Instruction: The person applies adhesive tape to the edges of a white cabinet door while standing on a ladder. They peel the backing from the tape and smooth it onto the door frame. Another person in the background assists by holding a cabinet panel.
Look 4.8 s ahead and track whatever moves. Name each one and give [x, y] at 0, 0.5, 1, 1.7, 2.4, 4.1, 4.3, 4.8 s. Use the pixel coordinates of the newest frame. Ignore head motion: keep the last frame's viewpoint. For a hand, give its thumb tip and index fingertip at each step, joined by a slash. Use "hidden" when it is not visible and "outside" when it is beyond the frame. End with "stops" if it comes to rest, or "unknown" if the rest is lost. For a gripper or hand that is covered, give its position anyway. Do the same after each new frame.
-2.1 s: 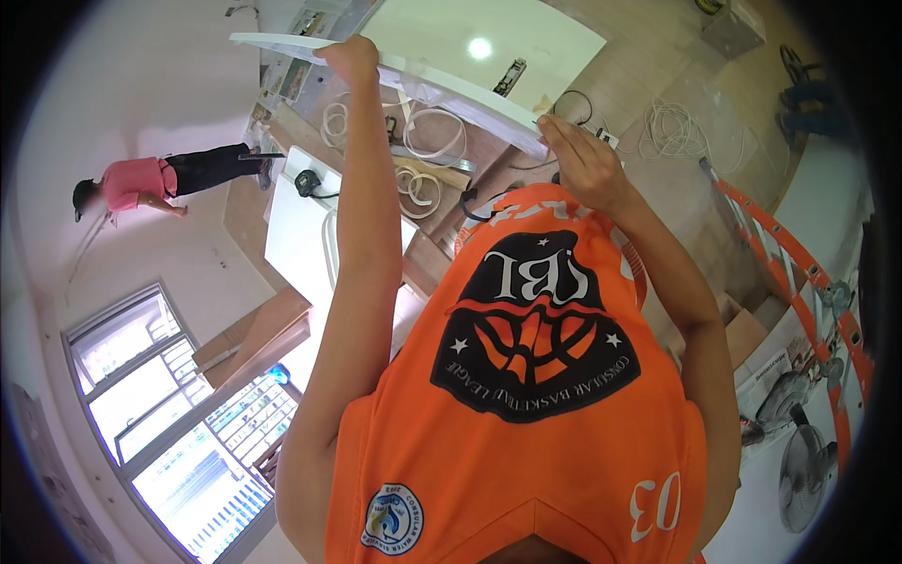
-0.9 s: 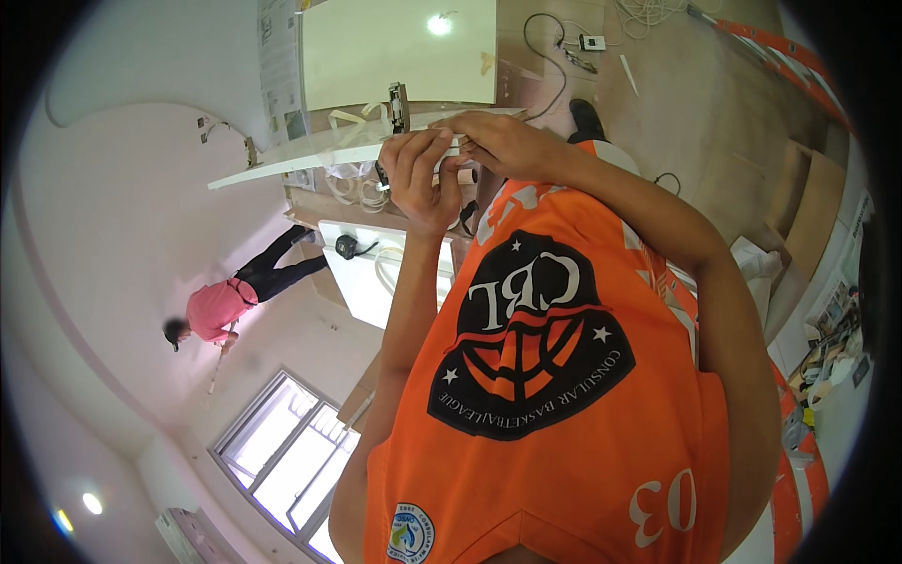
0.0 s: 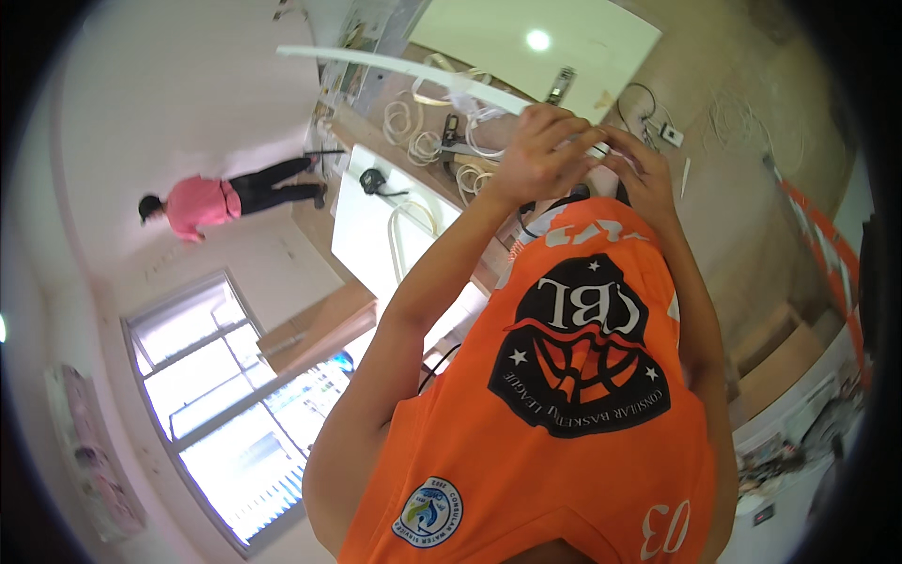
white cabinet door panel: [458, 85] [464, 87] [513, 95] [509, 94] [495, 87] [475, 98] [463, 80] [476, 84]
white edge banding strip: [458, 82] [586, 117] [601, 84] [604, 71] [598, 88] [484, 86] [462, 74] [477, 83]
left hand: [589, 161]/[603, 134] [586, 130]/[575, 96] [598, 98]/[579, 66] [605, 90]/[585, 61] [605, 108]/[587, 77] [602, 142]/[601, 115] [596, 146]/[595, 139] [583, 137]/[584, 138]
right hand: [606, 157]/[601, 126] [630, 143]/[614, 131] [648, 106]/[624, 88] [652, 92]/[626, 75] [638, 110]/[621, 98] [619, 136]/[609, 118] [610, 169]/[597, 116] [574, 154]/[570, 126]

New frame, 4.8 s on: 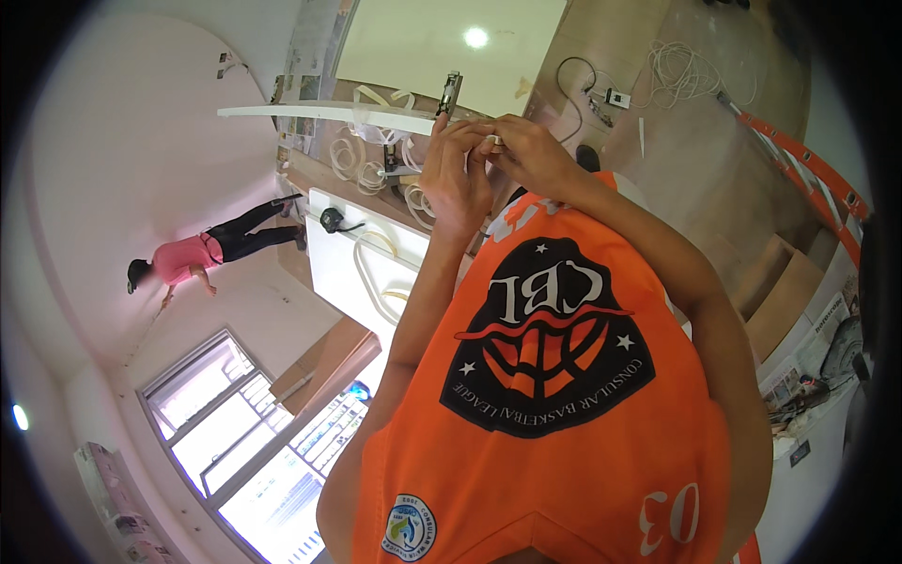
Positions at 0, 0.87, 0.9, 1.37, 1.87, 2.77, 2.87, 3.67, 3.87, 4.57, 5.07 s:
metal combination square: [404, 171] [404, 171] [404, 171] [404, 171] [404, 171] [404, 171] [404, 171] [404, 171] [404, 171] [420, 182] [362, 201]
white edge banding strip: [374, 118] [365, 119] [362, 118] [362, 110] [365, 122] [493, 127] [490, 125] [391, 85] [398, 77] [389, 80] [395, 70]
left hand: [484, 139]/[483, 140] [480, 143]/[482, 145] [480, 142]/[481, 144] [491, 149]/[479, 128] [505, 162]/[499, 144] [485, 144]/[479, 116] [487, 144]/[483, 115] [506, 137]/[497, 103] [511, 133]/[502, 96] [508, 130]/[499, 96] [513, 115]/[505, 77]
right hand: [487, 155]/[478, 129] [506, 161]/[482, 127] [507, 161]/[482, 126] [507, 155]/[489, 119] [510, 162]/[498, 132] [481, 201]/[484, 190] [465, 175]/[468, 162] [477, 169]/[475, 139] [475, 166]/[462, 137] [452, 164]/[447, 138] [402, 180]/[398, 173]

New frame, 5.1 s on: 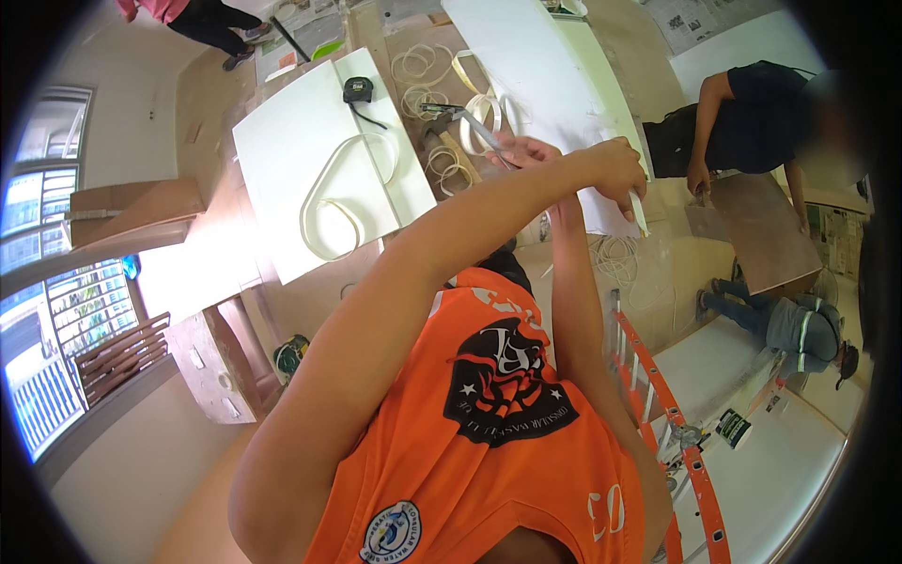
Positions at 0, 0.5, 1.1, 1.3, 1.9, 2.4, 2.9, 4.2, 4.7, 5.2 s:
white cabinet door panel: [547, 87] [548, 75] [543, 67] [558, 77] [563, 97] [560, 98] [562, 101] [571, 95] [560, 88] [562, 76]
metal combination square: [479, 130] [521, 133] [575, 235] [624, 292] [644, 343] [640, 343] [627, 327] [647, 340] [665, 344] [625, 298]
white edge banding strip: [603, 113] [594, 103] [634, 202] [642, 206] [579, 92] [576, 95] [578, 99] [584, 94] [574, 84] [572, 79]
left hand: [628, 222]/[637, 199] [620, 214]/[631, 199] [625, 203]/[636, 195] [633, 207]/[641, 195] [623, 252]/[632, 228] [619, 255]/[630, 233] [621, 247]/[632, 231] [617, 236]/[634, 215] [630, 251]/[629, 235] [626, 242]/[627, 239]
right hand: [507, 154]/[502, 144] [531, 181]/[524, 166] [592, 196]/[587, 190] [685, 244]/[679, 231] [641, 266]/[632, 253] [637, 265]/[627, 255] [635, 260]/[630, 251] [635, 255]/[627, 250] [668, 270]/[665, 264] [654, 284]/[648, 284]

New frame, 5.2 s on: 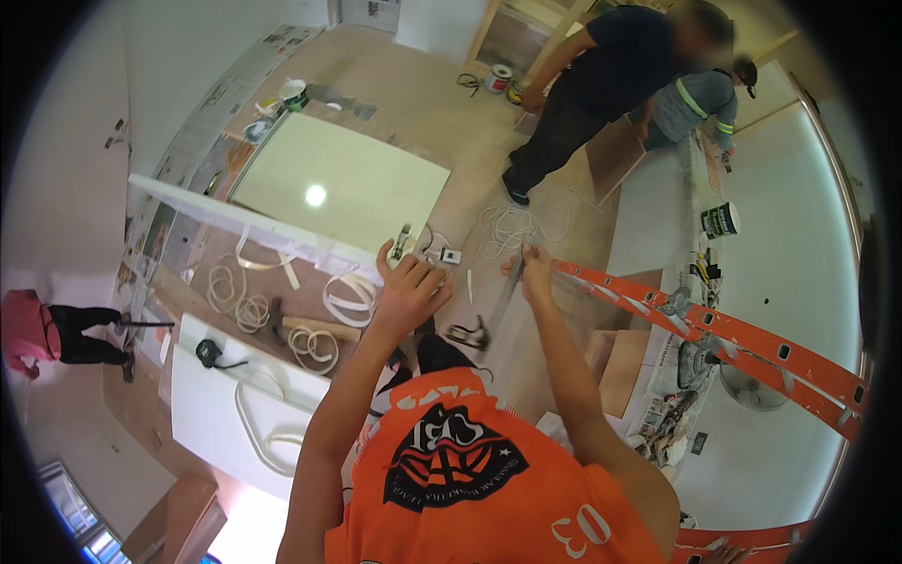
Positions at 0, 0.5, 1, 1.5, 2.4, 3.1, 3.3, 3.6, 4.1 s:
white cabinet door panel: [275, 235] [288, 246] [298, 248] [249, 239] [263, 240] [283, 249] [297, 251] [314, 253] [310, 254]
metal combination square: [503, 299] [446, 344] [322, 324] [301, 322] stops
white edge banding strip: [282, 228] [309, 227] [312, 222] [253, 225] [267, 226] [284, 246] [298, 250] [315, 251] [312, 252]
left hand: [446, 279]/[442, 279] [456, 277]/[446, 278] [462, 272]/[449, 275] [450, 285]/[443, 280] [440, 283]/[437, 274] [415, 289]/[419, 284] [414, 288]/[420, 284] [406, 282]/[406, 276] [420, 298]/[408, 278]
right hand: [524, 246]/[520, 251] [493, 323]/[485, 325] [387, 331]/[379, 326] [347, 321]/[343, 327] [433, 298]/[434, 274] [409, 298]/[394, 286] [407, 304]/[398, 293] [409, 301]/[390, 279] [407, 308]/[388, 287]

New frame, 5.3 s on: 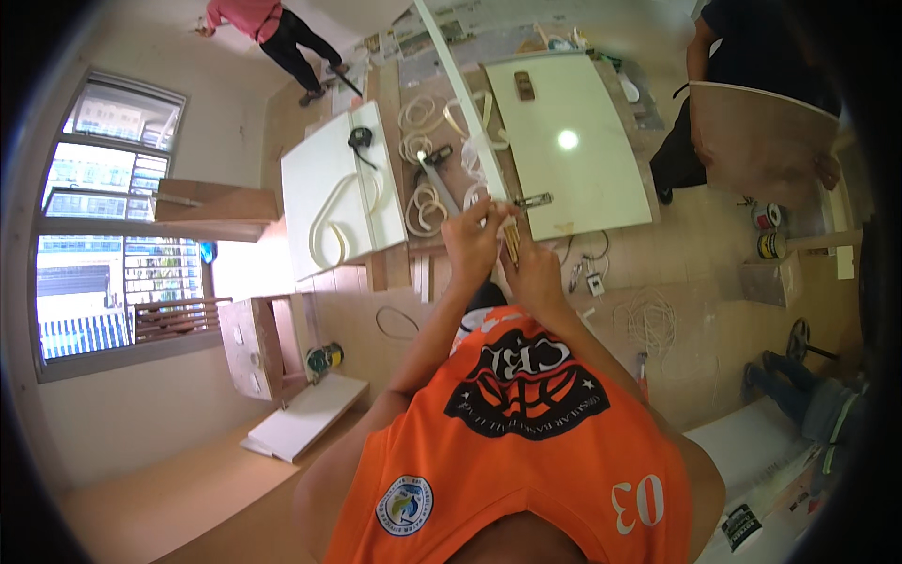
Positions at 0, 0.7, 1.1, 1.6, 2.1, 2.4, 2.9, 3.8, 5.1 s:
white cabinet door panel: [474, 130] [489, 153] [476, 135] [478, 137] [483, 146] [484, 150] [479, 143] [460, 124] [465, 126]
white edge banding strip: [476, 130] [501, 171] [511, 177] [513, 183] [532, 194] [530, 188] [524, 157] [496, 157] [500, 148]
left hand: [504, 207]/[506, 209] [551, 259]/[496, 199] [539, 230]/[496, 176] [539, 228]/[495, 188] [549, 223]/[506, 174] [554, 224]/[508, 172] [558, 228]/[509, 174] [520, 211]/[479, 170] [543, 191]/[489, 151]
right hand: [504, 252]/[520, 217] [553, 248]/[547, 215] [528, 228]/[521, 227] [521, 217]/[523, 225] [531, 193]/[530, 213] [532, 179]/[530, 200] [526, 100]/[515, 116] [504, 167]/[496, 192] [506, 151]/[514, 180]

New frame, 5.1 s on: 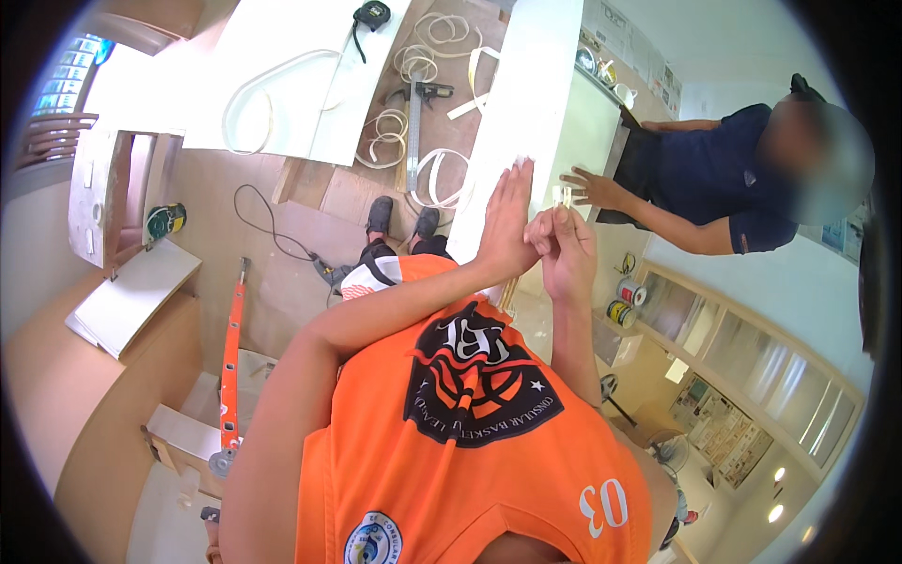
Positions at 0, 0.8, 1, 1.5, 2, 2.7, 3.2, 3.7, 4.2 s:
white cabinet door panel: [521, 120] [527, 136] [530, 141] [525, 138] [530, 122] [520, 113] [527, 82] [532, 84] [530, 89]
white edge banding strip: [561, 197] [592, 177] [626, 159] [629, 122] [632, 138] [614, 145] [589, 69] [657, 26] [617, 63]
left hand: [540, 233]/[526, 166] [540, 233]/[533, 167] [541, 234]/[534, 168] [536, 233]/[529, 165] [549, 211]/[516, 142] [539, 143]/[530, 85] [539, 144]/[527, 96] [541, 155]/[540, 93] [544, 145]/[539, 87]
right hand: [567, 209]/[547, 233] [601, 184]/[585, 212] [627, 167]/[610, 195] [735, 100]/[710, 105] [554, 175]/[549, 149] [583, 181]/[545, 163] [585, 98]/[559, 120] [674, 48]/[644, 62] [621, 60]/[599, 49]

